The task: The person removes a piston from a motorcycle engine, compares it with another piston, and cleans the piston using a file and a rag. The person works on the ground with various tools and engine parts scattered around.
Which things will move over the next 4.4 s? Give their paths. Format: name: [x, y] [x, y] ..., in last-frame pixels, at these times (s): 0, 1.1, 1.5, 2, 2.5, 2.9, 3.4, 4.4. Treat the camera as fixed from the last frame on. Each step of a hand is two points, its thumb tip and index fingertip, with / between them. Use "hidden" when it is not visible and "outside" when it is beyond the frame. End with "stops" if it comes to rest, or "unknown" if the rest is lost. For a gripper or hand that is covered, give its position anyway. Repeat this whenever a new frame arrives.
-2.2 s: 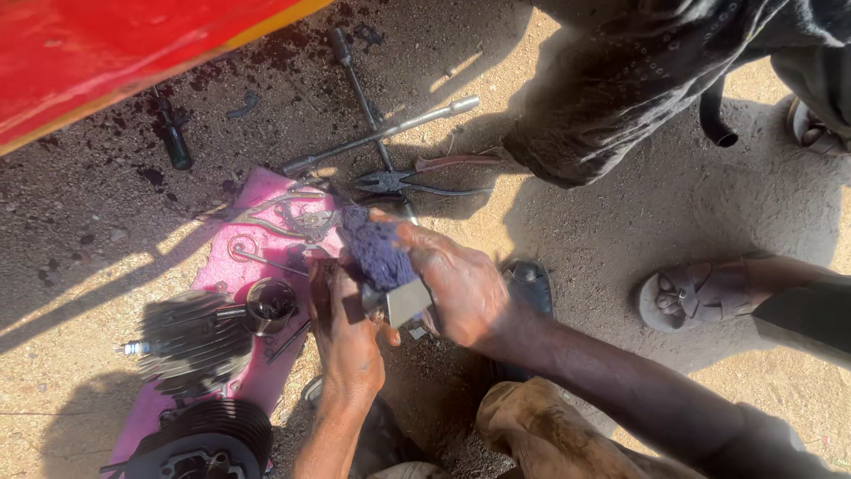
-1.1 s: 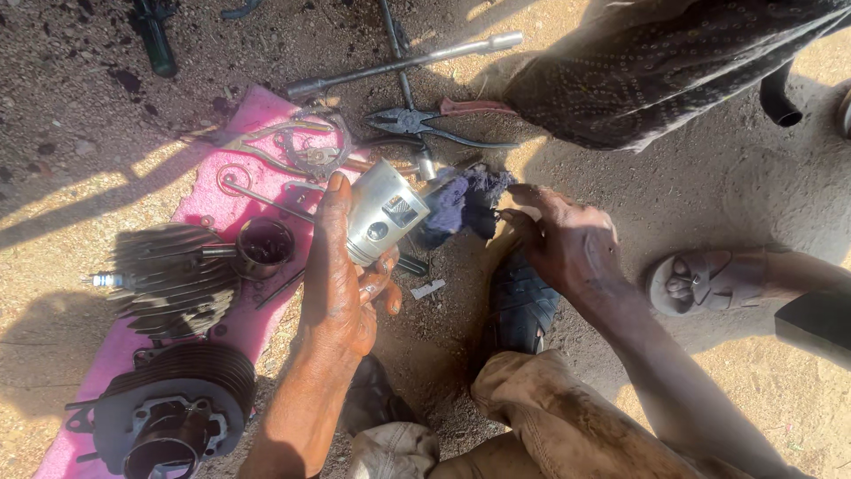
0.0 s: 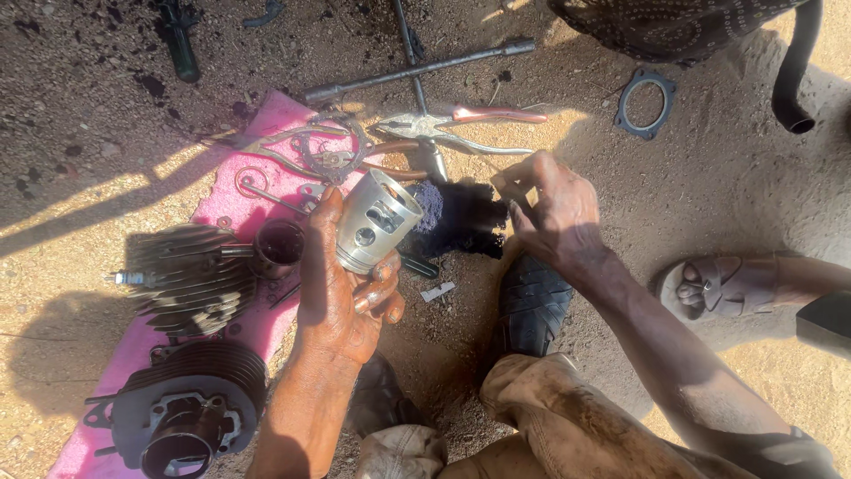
silver piston with protruding wrist pin: [376, 221] [386, 231] [390, 234] [389, 234] [404, 209] [410, 217] [394, 198] [404, 204]
flat metal file: [519, 200] [433, 262] [431, 256] [446, 256] [457, 201] [458, 188] [442, 201] [460, 210]
left hand: [325, 192]/[390, 218] [333, 205]/[395, 219] [335, 208]/[381, 229] [337, 214]/[389, 226] [381, 188]/[383, 203] [406, 207]/[374, 198] [400, 198]/[353, 170] [429, 214]/[392, 181]
right hand: [503, 183]/[515, 177] [464, 285]/[467, 276] [458, 282]/[462, 272] [451, 271]/[465, 264] [475, 231]/[492, 248] [479, 214]/[486, 213] [464, 232]/[459, 201] [474, 242]/[477, 216]

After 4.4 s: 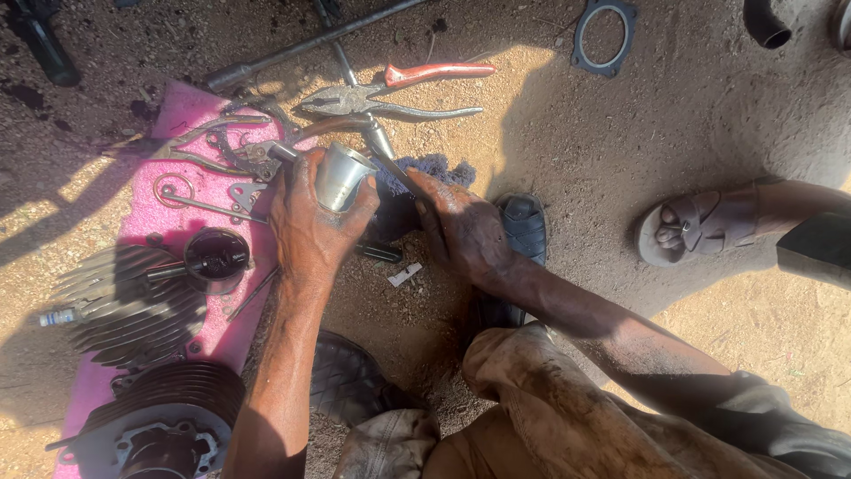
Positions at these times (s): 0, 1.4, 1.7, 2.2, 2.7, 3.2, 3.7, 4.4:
flat metal file: [400, 177] [385, 174] [383, 177] [384, 175] [396, 194] [402, 168] [374, 174] [373, 172]
right hand: [422, 209]/[419, 181] [408, 201]/[394, 161] [411, 205]/[392, 166] [421, 209]/[396, 170] [424, 214]/[410, 186] [429, 188]/[416, 156] [407, 201]/[386, 163] [408, 202]/[383, 165]

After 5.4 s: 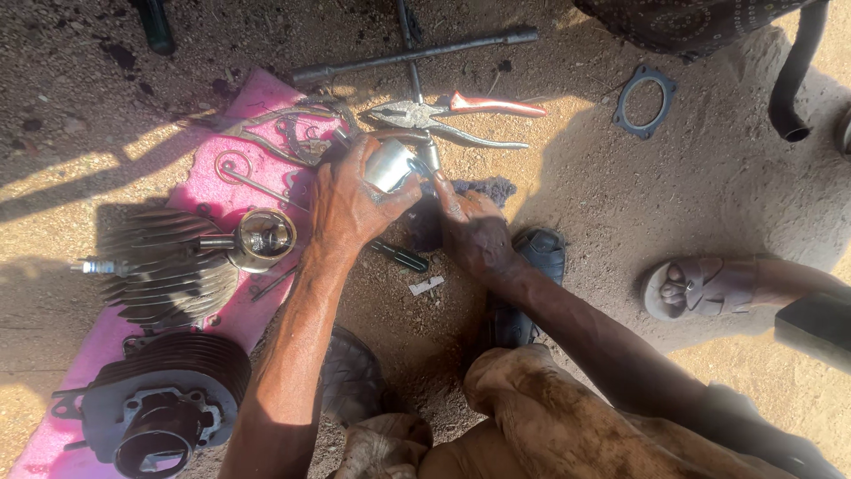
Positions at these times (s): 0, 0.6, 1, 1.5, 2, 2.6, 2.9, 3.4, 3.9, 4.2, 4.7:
silver piston with protruding wrist pin: [388, 166] [387, 165] [383, 166] [376, 180] [406, 214] [416, 228] [420, 227] [423, 231] [410, 228] [409, 242] [408, 242]
flat metal file: [422, 170] [416, 153] [407, 148] [471, 190] [464, 198] [506, 199] [497, 233] [478, 219] [473, 231] stops
left hand: [415, 182]/[387, 143] [416, 182]/[380, 141] [414, 185]/[375, 143] [398, 186]/[375, 162] [434, 229]/[404, 185] [445, 242]/[415, 221] [453, 247]/[416, 219] [454, 255]/[418, 212] [438, 239]/[413, 196] [414, 237]/[407, 209] [401, 237]/[393, 191]
right hand: [447, 208]/[434, 164] [447, 205]/[438, 164] [438, 207]/[426, 159] [474, 230]/[478, 202] [480, 234]/[485, 199] [517, 237]/[524, 200] [525, 271]/[532, 237] [515, 281]/[517, 237] [506, 291]/[504, 246] [503, 288]/[507, 253] [494, 289]/[501, 251]

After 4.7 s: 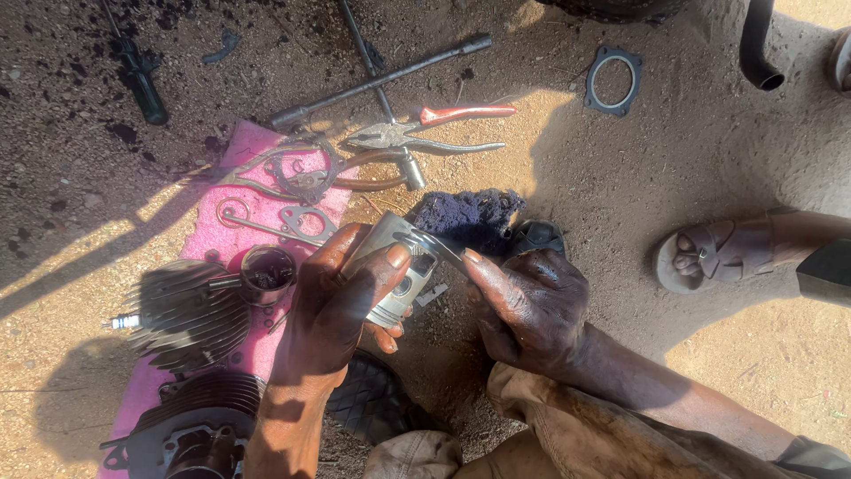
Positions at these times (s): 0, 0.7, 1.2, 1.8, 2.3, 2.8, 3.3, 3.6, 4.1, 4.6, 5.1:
silver piston with protruding wrist pin: [392, 270] [407, 281] [383, 274] [387, 254] [533, 409] [520, 374] [587, 299] [543, 280] [505, 256] [485, 251] [512, 245]
flat metal file: [447, 250] [527, 243] [457, 254] [475, 239] [481, 246] [512, 238] stops
left hand: [379, 269]/[373, 226] [408, 272]/[418, 263] [362, 270]/[386, 247] [372, 256]/[353, 196] outside/[492, 305] outside/[493, 289] [610, 421]/[597, 214] [604, 261]/[501, 189] [466, 147]/[453, 186] [448, 179]/[425, 175] [573, 343]/[496, 182]
right hand: [480, 296]/[470, 262] [542, 284]/[552, 249] [483, 267]/[479, 249] [493, 256]/[497, 224] [498, 259]/[505, 226] [517, 267]/[508, 201] [710, 394]/[565, 186] [603, 344]/[553, 187] [576, 339]/[557, 171] [585, 333]/[538, 164] [592, 300]/[558, 173]

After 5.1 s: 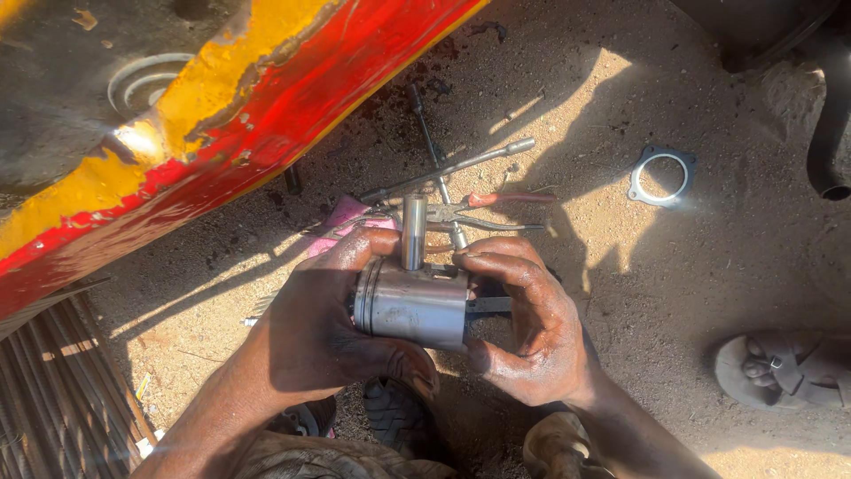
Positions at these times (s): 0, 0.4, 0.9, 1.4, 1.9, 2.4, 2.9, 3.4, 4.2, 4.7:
left hand: [425, 374]/[417, 265] [411, 366]/[411, 275] [407, 357]/[411, 286] [407, 353]/[413, 284] [411, 353]/[418, 285] [412, 351]/[420, 292] [412, 349]/[420, 290] [413, 352]/[409, 268] [436, 356]/[427, 274] [433, 357]/[406, 242]
right hand: [470, 357]/[469, 265] [465, 339]/[469, 269] [468, 341]/[467, 271] [465, 340]/[464, 270] [458, 335]/[463, 271] [461, 332]/[464, 269] [454, 337]/[464, 271] [452, 338]/[463, 263] [453, 343]/[458, 245] [452, 341]/[458, 245]

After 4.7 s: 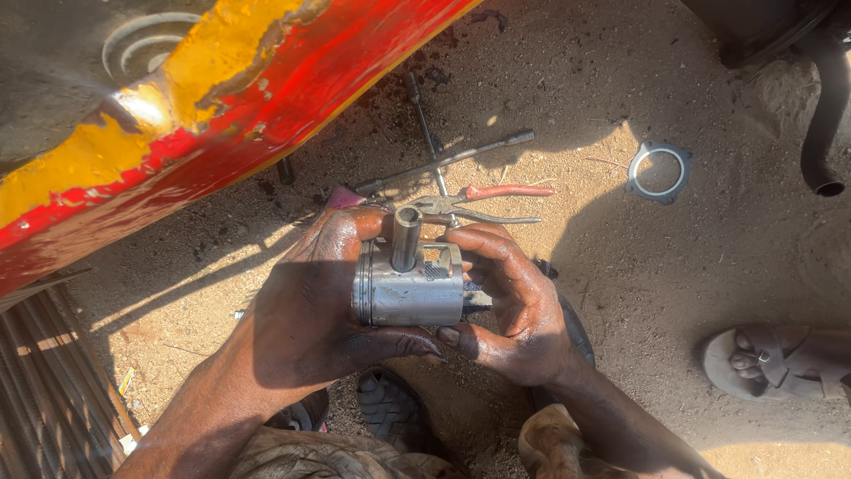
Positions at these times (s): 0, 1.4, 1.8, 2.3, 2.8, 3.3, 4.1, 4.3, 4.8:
silver piston with protruding wrist pin: [408, 283] [405, 282] [402, 274] [392, 264] [374, 258] [383, 249] [406, 262] [411, 270] [412, 286]
red-handled combination pliers: [464, 205] [464, 205] [464, 205] [464, 205] [477, 197] [503, 243] [513, 285] [512, 291] [505, 312]
left hand: [428, 350]/[401, 234] [413, 336]/[401, 254] [410, 327]/[407, 237] [402, 311]/[396, 222] [387, 306]/[374, 215] [379, 279]/[373, 251] [387, 269]/[395, 229] [398, 283]/[410, 233] [416, 327]/[419, 224]
right hand: [448, 335]/[453, 237] [445, 332]/[456, 240] [453, 321]/[461, 226] [498, 263]/[510, 213] [529, 199]/[514, 175] [533, 283]/[531, 271] [584, 334]/[559, 298] [585, 333]/[558, 298] [566, 351]/[539, 326]

